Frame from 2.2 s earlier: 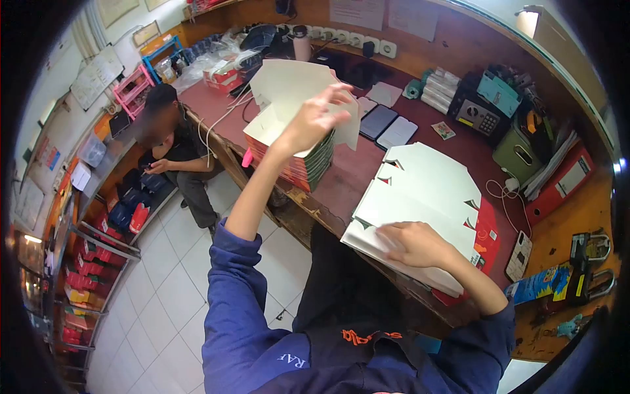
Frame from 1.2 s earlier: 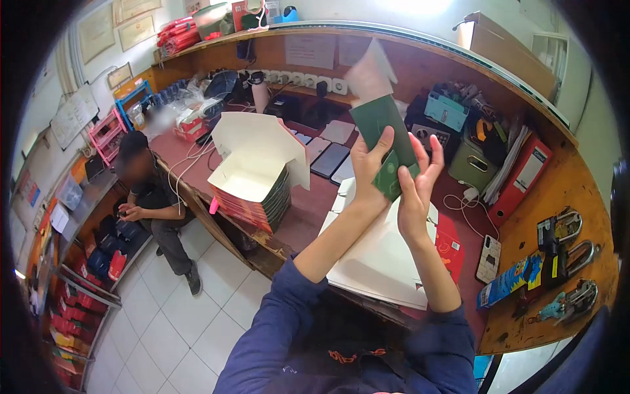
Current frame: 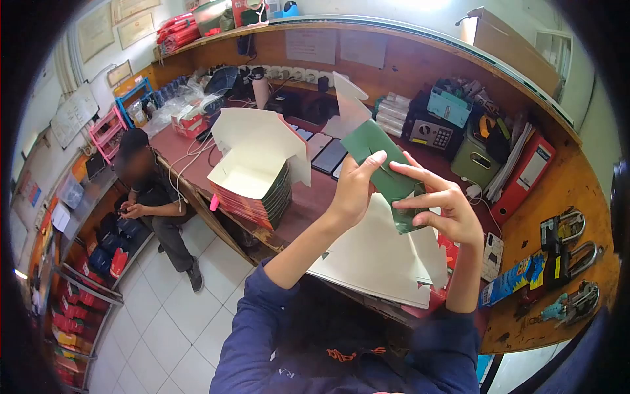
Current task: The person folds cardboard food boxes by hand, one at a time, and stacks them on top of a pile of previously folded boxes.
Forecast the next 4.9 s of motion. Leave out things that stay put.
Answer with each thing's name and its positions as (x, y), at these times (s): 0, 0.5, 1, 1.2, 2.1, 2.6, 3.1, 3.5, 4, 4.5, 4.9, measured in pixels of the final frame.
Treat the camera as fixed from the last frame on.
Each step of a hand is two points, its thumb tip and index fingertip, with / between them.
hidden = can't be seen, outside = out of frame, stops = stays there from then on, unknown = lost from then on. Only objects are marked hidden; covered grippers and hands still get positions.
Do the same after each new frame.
red and green cardboard food box: (384, 167) (374, 159) (369, 164) (368, 168) (376, 143) (389, 145) (420, 197) (392, 159) (406, 186) (362, 166) (356, 134)
left hand: (377, 145)/(382, 142) (379, 144)/(384, 142) (383, 154)/(389, 157) (376, 161)/(385, 162) (356, 167)/(365, 137) (393, 166)/(383, 136) (354, 188)/(387, 180) (424, 204)/(424, 194) (419, 166)/(428, 159) (398, 179)/(405, 158) (385, 186)/(380, 171)
right hand: (407, 230)/(401, 204) (410, 201)/(410, 191) (392, 190)/(391, 183) (390, 189)/(390, 179) (395, 194)/(408, 158) (388, 190)/(419, 157) (461, 182)/(470, 144) (496, 191)/(476, 155) (452, 234)/(454, 188) (413, 198)/(440, 158) (411, 184)/(441, 169)

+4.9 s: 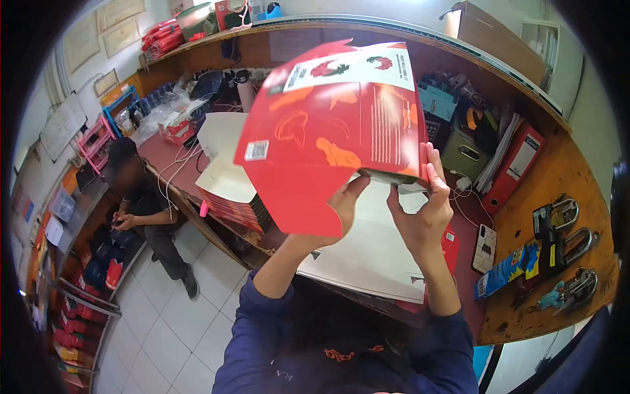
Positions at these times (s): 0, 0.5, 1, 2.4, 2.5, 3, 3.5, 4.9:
red and green cardboard food box: (340, 133) (333, 137) (256, 109) (227, 156) (233, 159) (230, 163) (237, 157) (243, 157)
red and green cardboard food box: (369, 246) (369, 246) (369, 246) (369, 246) (369, 246) (369, 246) (350, 233) (431, 125)
left hand: (371, 184)/(365, 169) (362, 174)/(367, 157) (280, 173)/(279, 139) (237, 159)/(238, 149) (213, 153)/(216, 149) (201, 158)/(212, 154) (209, 150)/(210, 143) (434, 110)/(432, 103)
right hand: (398, 180)/(427, 163) (386, 185)/(412, 156) (317, 193)/(299, 161) (253, 189)/(249, 166) (241, 200)/(237, 172) (246, 214)/(235, 195) (339, 280)/(323, 245) (431, 158)/(459, 126)

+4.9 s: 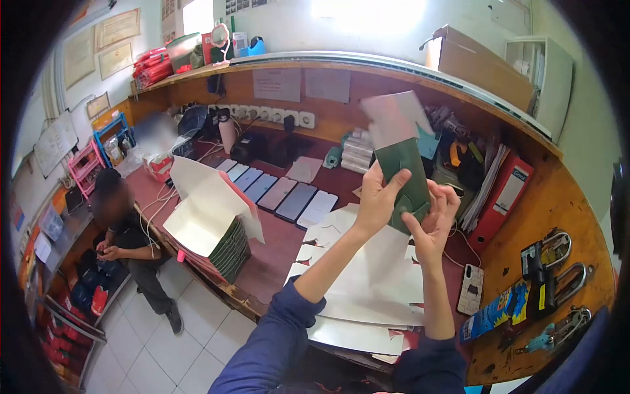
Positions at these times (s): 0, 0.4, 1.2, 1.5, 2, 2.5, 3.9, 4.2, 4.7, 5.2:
red and green cardboard food box: (402, 182) (402, 184) (410, 184) (411, 155) (409, 163) (457, 211) (362, 187) (361, 167) (299, 177) (192, 182)
left hand: (405, 164)/(405, 154) (391, 157)/(400, 155) (415, 183)/(421, 173) (390, 188)/(395, 170) (416, 186)/(393, 146) (395, 193)/(428, 169) (403, 182)/(408, 172) (390, 190)/(394, 166) (376, 212)/(376, 187) (217, 215)/(218, 188)
right hand: (403, 217)/(436, 176) (396, 233)/(404, 206) (415, 207)/(439, 179) (422, 200)/(440, 181) (405, 207)/(439, 178) (505, 197)/(514, 176) (406, 210)/(434, 171) (412, 205)/(436, 171) (356, 227)/(412, 178) (232, 249)/(211, 237)

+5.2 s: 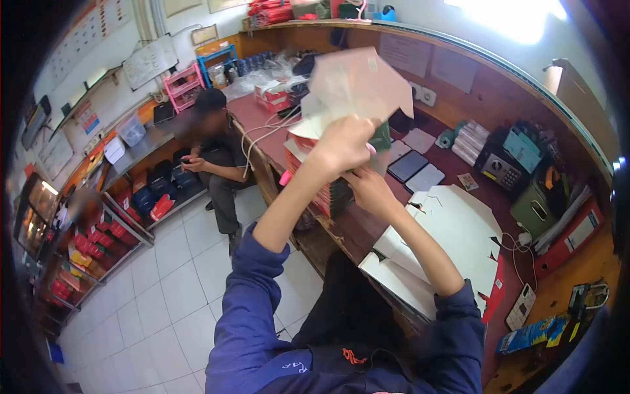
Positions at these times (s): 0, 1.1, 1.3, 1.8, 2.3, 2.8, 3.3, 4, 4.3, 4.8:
red and green cardboard food box: (349, 108) (330, 135) (328, 137) (342, 132) stops
red and green cardboard food box: (448, 241) (448, 241) (448, 241) (452, 227) (517, 157) (486, 141) (492, 139) (484, 114) (487, 123) (527, 170)
left hand: (367, 144)/(375, 122) (355, 167)/(360, 142) (359, 174)/(359, 145) (378, 185)/(396, 160) (488, 129)/(489, 120) (491, 119)/(496, 121) (498, 127)/(502, 126) (493, 124)/(476, 96) (501, 131)/(502, 113) (484, 152)/(506, 152)
right hand: (357, 183)/(343, 166) (364, 174)/(361, 163) (375, 207)/(374, 177) (444, 241)/(442, 239) (487, 177)/(519, 143) (496, 152)/(523, 139) (492, 156)/(513, 136) (485, 148)/(511, 140) (494, 151)/(519, 140) (569, 187)/(559, 169)

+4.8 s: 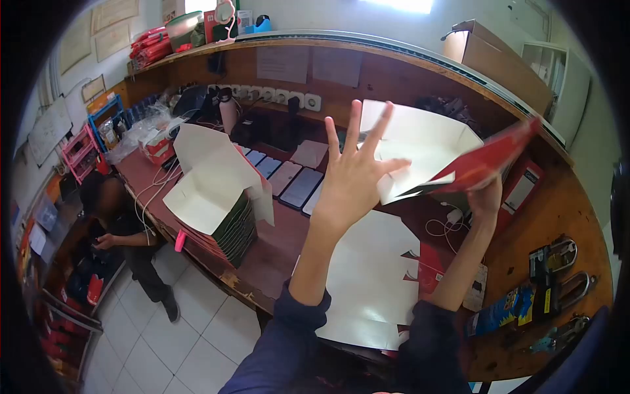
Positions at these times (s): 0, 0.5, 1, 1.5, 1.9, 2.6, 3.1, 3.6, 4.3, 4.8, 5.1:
red and green cardboard food box: (438, 158) (338, 148) (360, 156) (330, 118) (297, 136) (195, 168) (188, 177) (195, 181) (208, 181) stops
red and green cardboard food box: (366, 278) (366, 278) (366, 278) (366, 278) (366, 278) (366, 278) (366, 278) (366, 278) (366, 278) (347, 285) (363, 240)
left hand: (375, 166)/(406, 155) (382, 141)/(386, 122) (383, 131)/(389, 127) (339, 166)/(353, 140) (381, 206)/(379, 176) (218, 198)/(223, 178) (222, 208)/(221, 174) (226, 198)/(234, 189) (200, 189)/(200, 183) (265, 259)/(267, 207) (326, 221)/(330, 219)
right hand: (497, 162)/(479, 145) (405, 243)/(447, 139) (397, 195)/(398, 159) (390, 168)/(419, 134) (363, 213)/(424, 170) (231, 229)/(221, 223) (240, 223)/(227, 219) (243, 218)/(233, 205) (303, 336)/(279, 298) (334, 322)/(335, 314) (404, 233)/(405, 229)

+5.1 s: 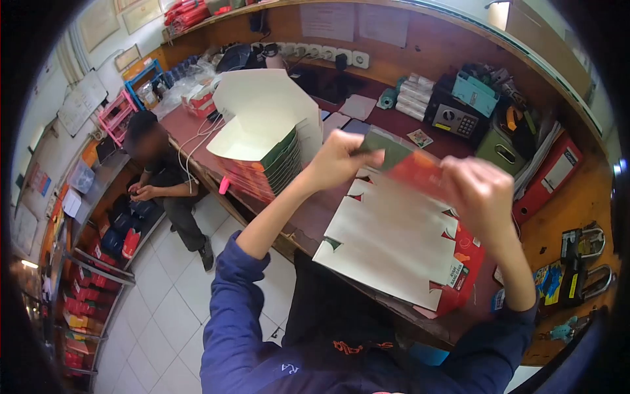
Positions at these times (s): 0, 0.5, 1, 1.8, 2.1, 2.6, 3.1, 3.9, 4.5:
red and green cardboard food box: (413, 172) (451, 151) (411, 89) (418, 88) (418, 89) (431, 59) (419, 59) (490, 122) (409, 107)
left hand: (378, 155)/(382, 154) (411, 56)/(386, 46) (396, 64)/(415, 69) (420, 58)/(430, 68) (429, 67)/(435, 76) (405, 85)/(440, 79) (431, 78)/(401, 43) (406, 100)/(438, 69) (451, 91)/(447, 71)
right hand: (452, 169)/(454, 164) (510, 175)/(446, 84) (427, 103)/(438, 105) (448, 114)/(464, 94) (441, 147)/(444, 119) (450, 106)/(470, 78) (437, 109)/(463, 75) (540, 125)/(543, 112) (556, 204)/(509, 104)

